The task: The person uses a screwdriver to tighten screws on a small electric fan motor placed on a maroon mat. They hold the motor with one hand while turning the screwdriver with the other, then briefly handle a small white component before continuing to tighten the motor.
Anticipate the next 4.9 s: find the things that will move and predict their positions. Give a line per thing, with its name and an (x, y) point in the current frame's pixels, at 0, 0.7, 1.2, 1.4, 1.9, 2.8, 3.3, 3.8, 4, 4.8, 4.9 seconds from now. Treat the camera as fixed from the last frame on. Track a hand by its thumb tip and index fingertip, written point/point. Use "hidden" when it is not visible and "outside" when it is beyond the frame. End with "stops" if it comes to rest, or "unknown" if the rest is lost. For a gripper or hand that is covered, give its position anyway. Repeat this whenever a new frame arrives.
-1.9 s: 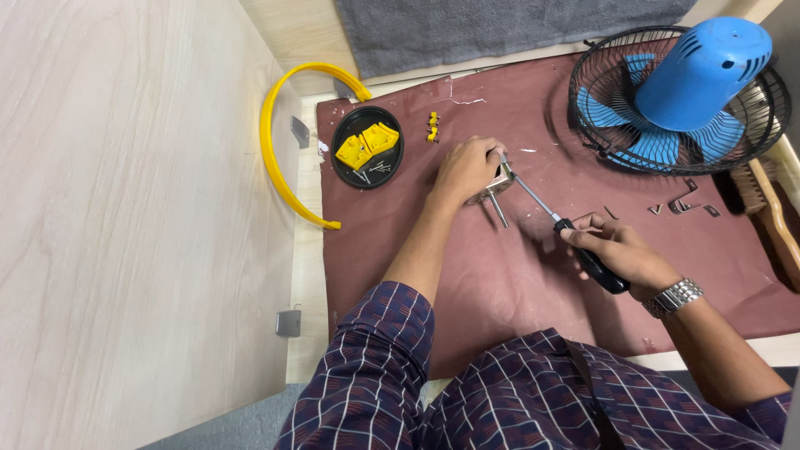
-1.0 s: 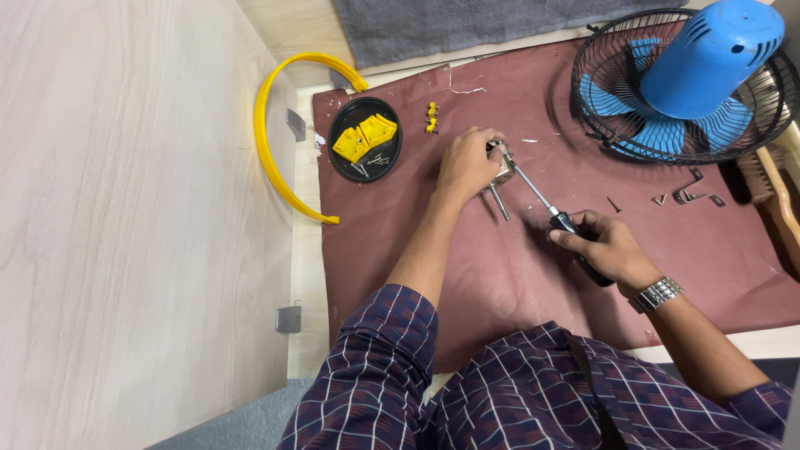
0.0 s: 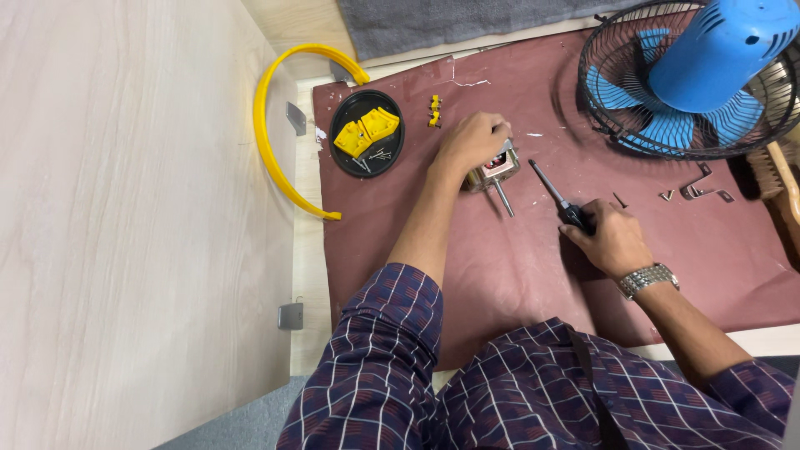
black-handled screwdriver: (571, 214) (603, 196) stops
left hand: (507, 128)/(507, 131) (496, 144)/(503, 140) (496, 147)/(499, 148) (502, 144)/(505, 140) (514, 187)/(519, 139) (526, 181)/(523, 145) (528, 179)/(523, 147) (543, 169)/(545, 146) (558, 193)/(566, 178) (542, 198)/(536, 195) (537, 194)/(536, 191)
right hand: (564, 229)/(588, 216) (516, 163)/(517, 174) (513, 167)/(517, 176) (515, 174)/(518, 182) (574, 207)/(566, 203) (567, 160)/(577, 155) (560, 154)/(574, 148) (563, 162)/(565, 173) (581, 188)/(573, 194) (565, 213)/(546, 208) (570, 206)/(559, 197)

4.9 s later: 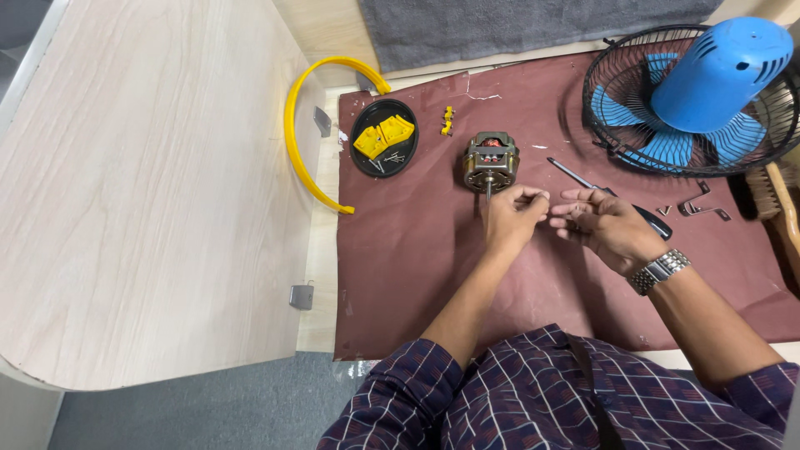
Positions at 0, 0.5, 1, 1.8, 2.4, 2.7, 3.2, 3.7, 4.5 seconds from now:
long silver screw: hidden (561, 186) (555, 194) (548, 196) (550, 198) (551, 197) (554, 197) (554, 195) (551, 203)
right hand: (577, 208)/(567, 199) (572, 193)/(563, 193) (557, 200)/(560, 205) (556, 197)/(553, 204) (562, 197)/(554, 202) (560, 196)/(555, 203) (566, 189)/(554, 211) (563, 186)/(555, 209) (562, 198)/(557, 212)

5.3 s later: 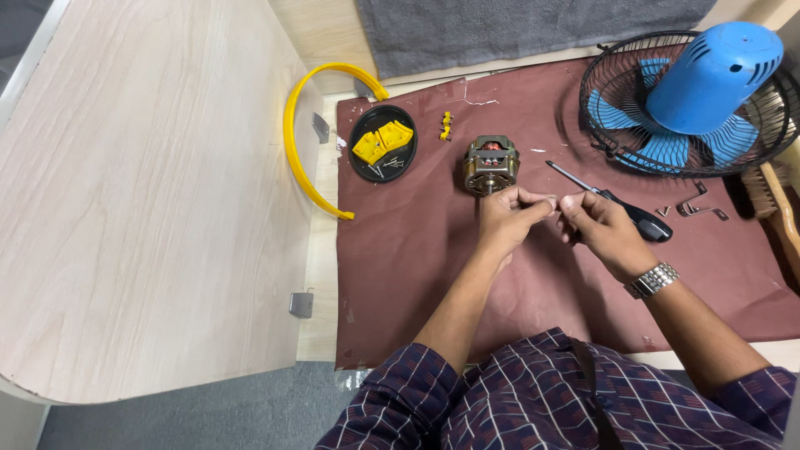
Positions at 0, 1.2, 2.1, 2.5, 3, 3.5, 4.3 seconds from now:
black-handled screwdriver: (608, 198) (608, 198) (618, 190) (582, 206) stops
right hand: (569, 203)/(563, 215) (578, 195)/(570, 226) (629, 217)/(653, 206) (578, 239)/(606, 222) (635, 205)/(623, 201) (569, 214)/(565, 198) (574, 202)/(568, 221)

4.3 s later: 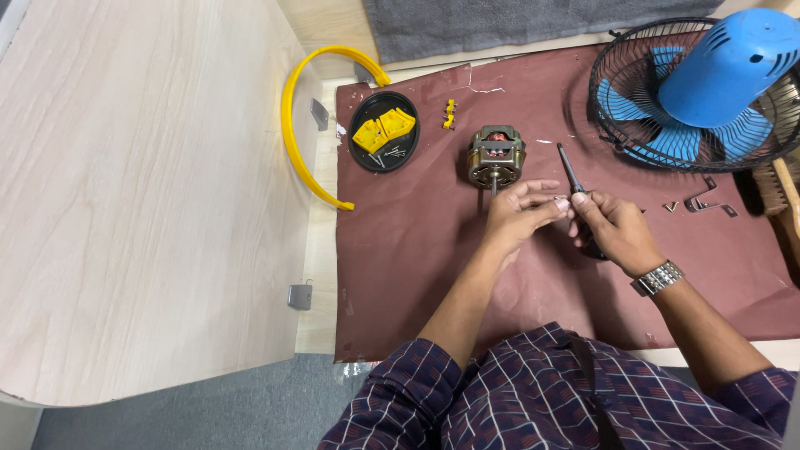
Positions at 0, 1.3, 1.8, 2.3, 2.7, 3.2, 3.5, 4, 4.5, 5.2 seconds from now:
gray towel: (516, 25) (516, 25) (516, 25) (516, 25) (516, 25) (516, 25) outside outside outside outside
left hand: (560, 206)/(557, 184) (523, 79)/(523, 61) (525, 67)/(523, 43) (529, 66)/(518, 45) (531, 75)/(506, 50) (502, 11)/(503, 20) (506, 17)/(506, 22) (525, 19)/(516, 45) (525, 42)/(492, 37) (461, 40)/(458, 51)
right hand: (578, 198)/(570, 217) (574, 183)/(595, 156) (581, 180)/(596, 155) (581, 180)/(596, 155) (588, 180)/(602, 155) (590, 182)/(604, 159) stops

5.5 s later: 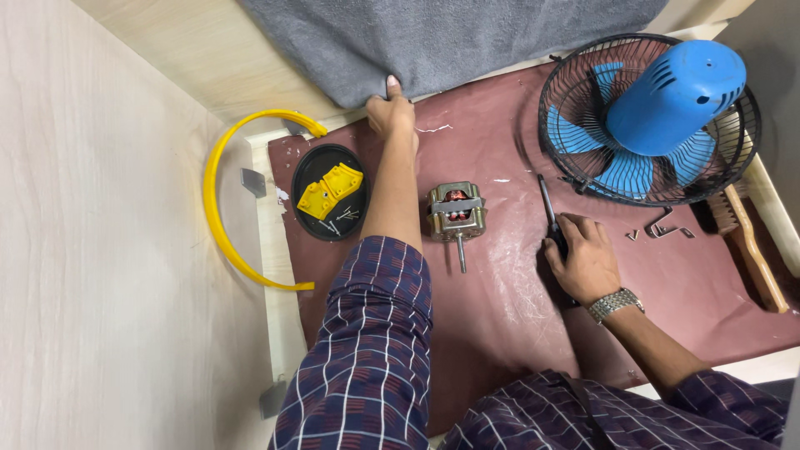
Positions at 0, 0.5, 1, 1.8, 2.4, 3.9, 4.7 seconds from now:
black-handled screwdriver: (555, 233) (555, 233) (555, 233) (563, 239) (557, 237) (534, 263) (518, 255)
gray towel: (438, 41) (436, 71) (422, 160) stops
left hand: (393, 78)/(392, 100) (401, 92)/(394, 106) (443, 173)/(429, 195) (465, 240)/(431, 185) (469, 240)/(429, 197) (477, 207)/(454, 173) (471, 217)/(456, 180)
right hand: (550, 242)/(560, 216) (554, 245)/(562, 220) (551, 247)/(560, 222) (559, 270)/(583, 249) (562, 260)/(582, 247) (539, 282)/(539, 294) (525, 275)/(517, 263)

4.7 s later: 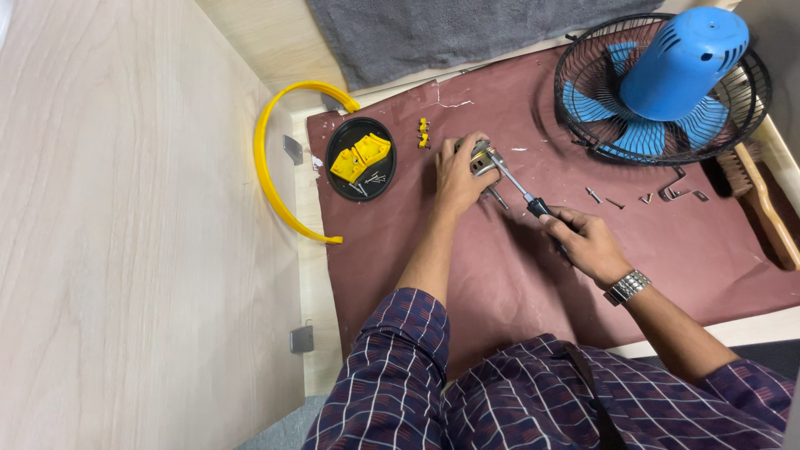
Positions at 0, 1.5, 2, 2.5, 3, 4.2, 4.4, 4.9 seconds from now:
right hand: (546, 221)/(538, 216) (555, 218)/(540, 224) (555, 221)/(552, 213) (568, 211)/(553, 222) (548, 227)/(552, 219) (562, 212)/(542, 228) stops

